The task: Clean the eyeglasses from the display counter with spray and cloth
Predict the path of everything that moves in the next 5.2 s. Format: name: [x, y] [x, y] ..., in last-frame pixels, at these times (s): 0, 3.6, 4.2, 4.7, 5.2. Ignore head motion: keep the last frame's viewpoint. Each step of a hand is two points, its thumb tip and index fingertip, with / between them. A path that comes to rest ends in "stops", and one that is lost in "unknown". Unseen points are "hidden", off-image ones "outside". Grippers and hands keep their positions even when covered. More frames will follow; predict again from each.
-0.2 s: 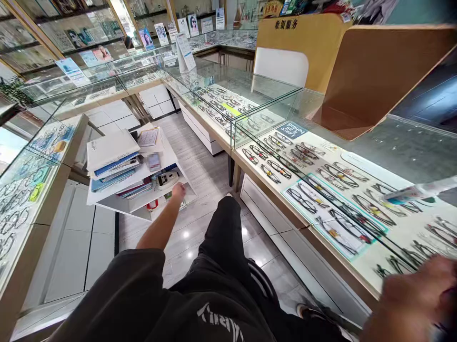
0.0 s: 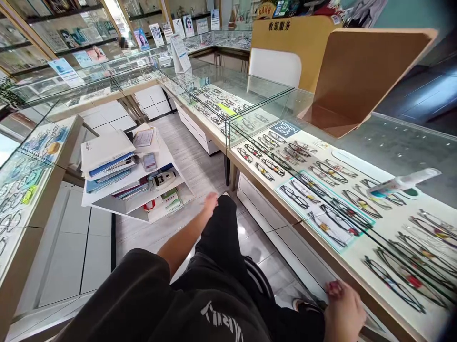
white display drawer: hidden hidden hidden [391, 302] [380, 317]
smartphone: [150, 162] [159, 155] [156, 157] hidden hidden
left hand: [220, 193]/[220, 195] [162, 161]/[153, 158] [169, 167]/[154, 160] [233, 190]/[233, 189] [355, 243]/[350, 241]

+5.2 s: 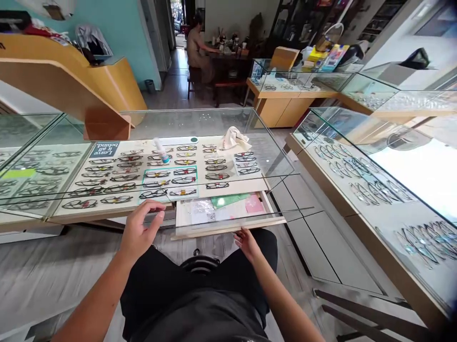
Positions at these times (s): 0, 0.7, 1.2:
white display drawer: [223, 213] [231, 234] [232, 236]
white cleaning cloth: [235, 140] [233, 138] [219, 163]
left hand: [162, 211]/[164, 210] [237, 154]/[237, 139] [213, 163]/[216, 161]
right hand: [241, 226]/[240, 230] [251, 257]/[252, 258] [345, 271]/[348, 275]

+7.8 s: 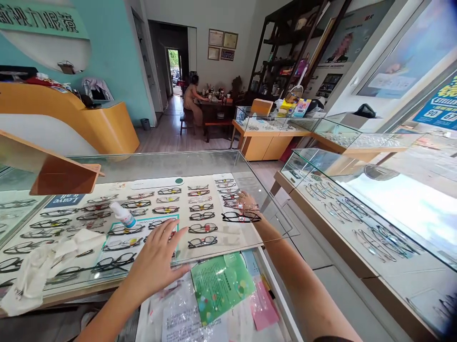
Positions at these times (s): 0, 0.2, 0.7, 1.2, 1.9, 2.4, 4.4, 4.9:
dark eyeglasses with red tag: hidden hidden [231, 200] [231, 196] [230, 190] [232, 191] [240, 195] [240, 195]

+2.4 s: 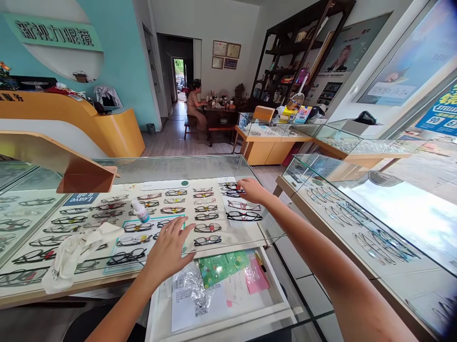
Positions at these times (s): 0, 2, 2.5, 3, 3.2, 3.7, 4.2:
thin pale-framed eyeglasses: hidden hidden hidden hidden [228, 272] [236, 175] [232, 179]

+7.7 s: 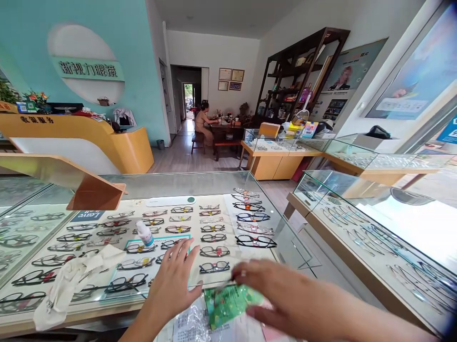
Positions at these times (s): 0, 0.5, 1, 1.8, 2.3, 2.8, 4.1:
dark oval eyeglasses: [214, 267] [214, 267] [214, 267] [211, 264] [210, 263] [209, 264] [210, 241]
left hand: [193, 278]/[200, 248] [191, 278]/[199, 249] [197, 279]/[200, 247] [199, 281]/[200, 248] [199, 279]/[200, 249] [198, 280]/[200, 248] [184, 264]/[180, 268]

